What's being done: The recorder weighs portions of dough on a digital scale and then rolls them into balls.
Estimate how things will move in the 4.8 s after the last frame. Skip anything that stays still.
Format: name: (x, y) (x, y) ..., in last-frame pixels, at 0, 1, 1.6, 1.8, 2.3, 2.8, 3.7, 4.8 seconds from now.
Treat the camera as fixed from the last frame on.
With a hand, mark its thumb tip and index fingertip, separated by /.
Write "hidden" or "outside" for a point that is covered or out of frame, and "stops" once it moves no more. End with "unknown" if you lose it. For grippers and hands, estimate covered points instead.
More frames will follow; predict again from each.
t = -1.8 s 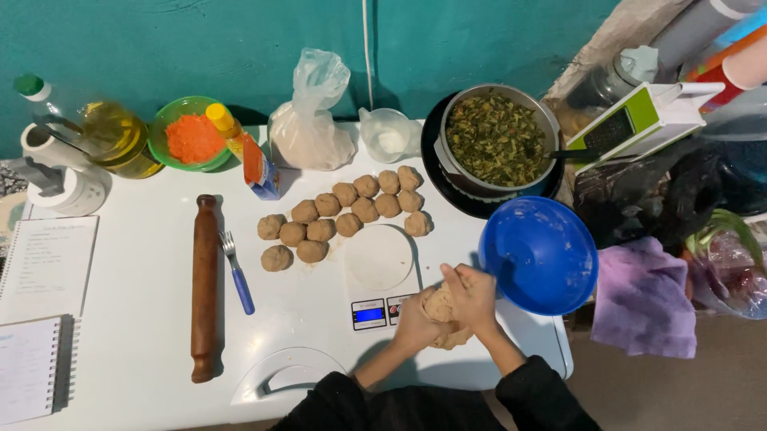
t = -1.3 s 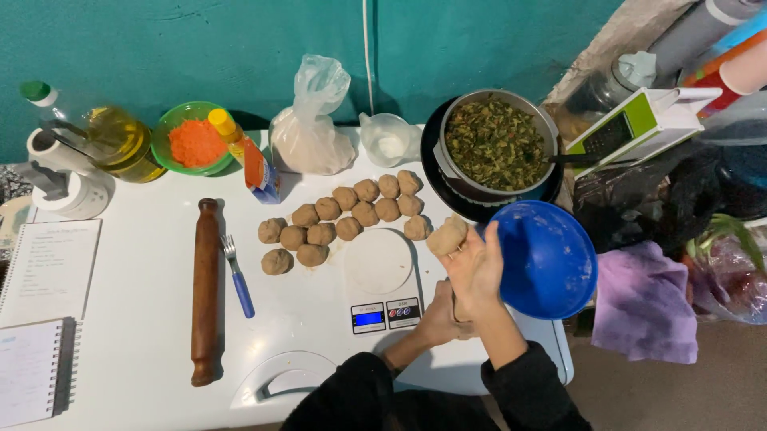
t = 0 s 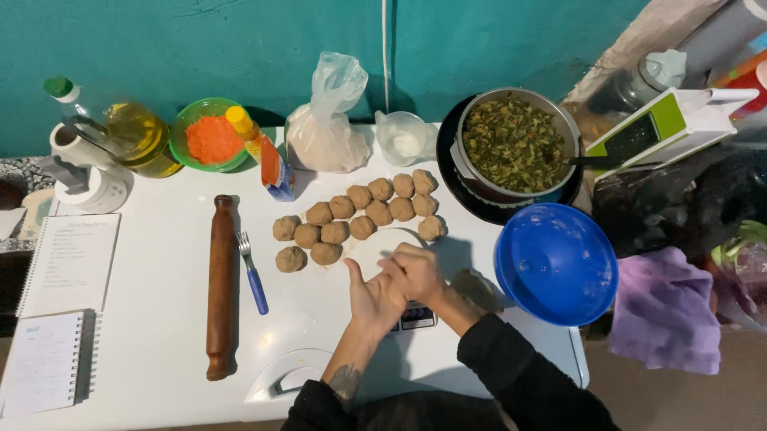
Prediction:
small dough ball: (393, 271) hidden (393, 254) stops
left hand: (345, 261)/(401, 252) (409, 275)/(403, 246) (265, 273)/(277, 261) (235, 290)/(251, 282) (302, 283)/(315, 279) (473, 332)/(482, 303) (455, 337)/(452, 325) (321, 298)/(330, 294)
right hand: (382, 262)/(390, 263) (457, 297)/(462, 285) (484, 312)/(490, 316) (511, 311)/(507, 325) (493, 313)/(505, 316) (487, 313)/(490, 307) (414, 269)/(412, 251) (460, 260)/(457, 257)

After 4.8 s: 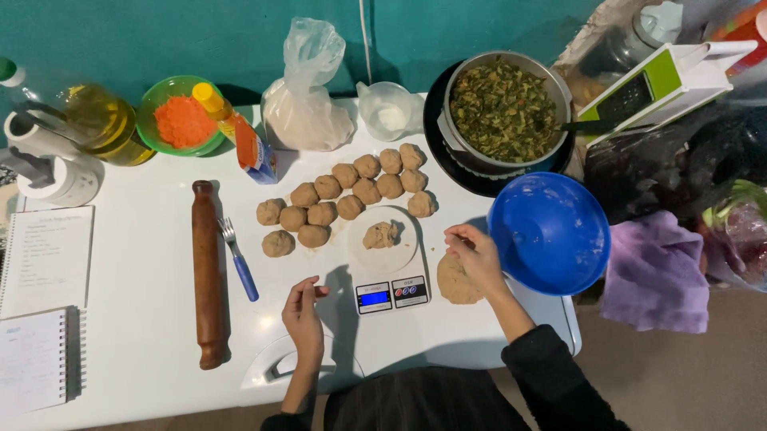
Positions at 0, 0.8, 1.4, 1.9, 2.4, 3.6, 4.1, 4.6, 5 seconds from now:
small dough ball: (381, 235) (381, 235) (389, 239) (382, 226) (381, 231) (381, 250) (406, 251) (314, 256) (281, 271)
left hand: (309, 285)/(319, 280) (326, 269)/(334, 265) (366, 257)/(361, 233) (356, 223)/(357, 196) (318, 218)/(366, 206) (346, 224)/(387, 223) (401, 267)/(394, 229) (322, 250)/(314, 247) (315, 277)/(292, 252)
right hand: (449, 237)/(446, 235) (378, 251)/(382, 218) (377, 255)/(383, 216) (383, 209)/(377, 205) (386, 249)/(396, 197) (374, 262)/(384, 213) (457, 220)/(396, 238) (429, 290)/(419, 276) (439, 265)/(451, 242)

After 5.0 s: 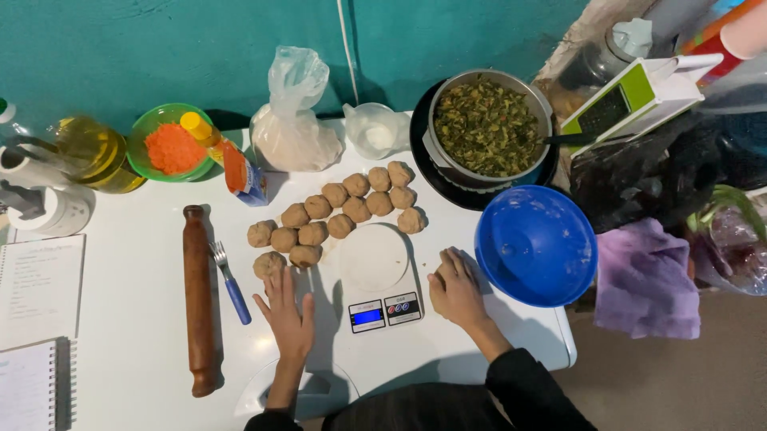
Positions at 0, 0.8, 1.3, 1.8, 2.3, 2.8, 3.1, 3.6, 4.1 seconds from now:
large lump of dough: (455, 283) (457, 313) (460, 307) (457, 297) (453, 285) (453, 285) (453, 285) (445, 280) (448, 288)
small dough ball: hidden hidden (476, 236) (421, 266) (385, 258) (374, 243) stops
left hand: (310, 293)/(287, 268) (475, 328)/(470, 308) (474, 315)/(463, 287) (436, 262)/(432, 237) (345, 240)/(388, 229) (301, 279)/(320, 272) (311, 294)/(327, 288) (377, 302)/(380, 293) (473, 327)/(439, 277)
right hand: (433, 279)/(444, 255) (459, 276)/(474, 297) (505, 228)/(484, 219) (467, 249)/(415, 255) (371, 254)/(376, 233) (366, 251)/(367, 238) (372, 252)/(380, 218) (421, 263)/(434, 271) (439, 243)/(447, 263)

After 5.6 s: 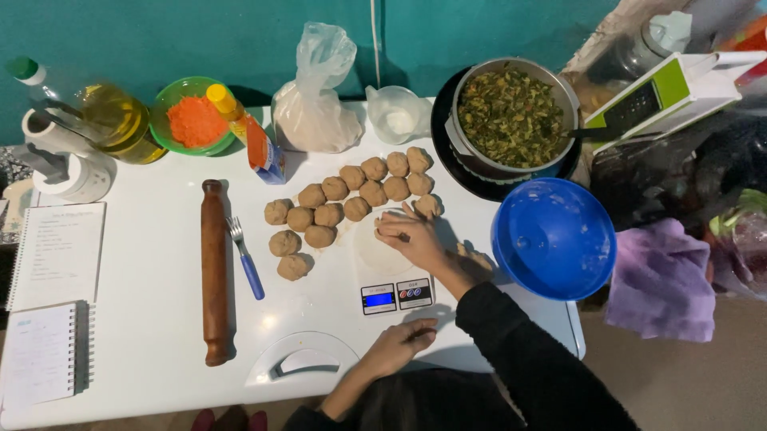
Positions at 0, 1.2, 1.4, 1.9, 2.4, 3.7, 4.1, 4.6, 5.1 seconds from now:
large lump of dough: (472, 263) (472, 263) (472, 263) (472, 263) (472, 263) (472, 263) (472, 263) (464, 271) (463, 291)
small dough ball: (386, 227) (386, 227) (386, 227) (388, 250) (372, 233) (386, 267) (385, 299) (312, 264) (322, 266)
left hand: (431, 338)/(432, 326) (315, 285)/(333, 283) (322, 277)/(338, 276) (381, 230)/(386, 233) (339, 221)/(365, 202) (344, 250)/(372, 220) (398, 290)/(386, 280) (352, 284)/(331, 254) (438, 316)/(419, 261)
right hand: (383, 239)/(380, 226) (431, 224)/(430, 221) (391, 240)/(398, 214) (383, 243)/(376, 237) (362, 218)/(378, 182) (370, 269)/(372, 260) (430, 259)/(367, 277) (455, 275)/(458, 254) (435, 282)/(453, 278)

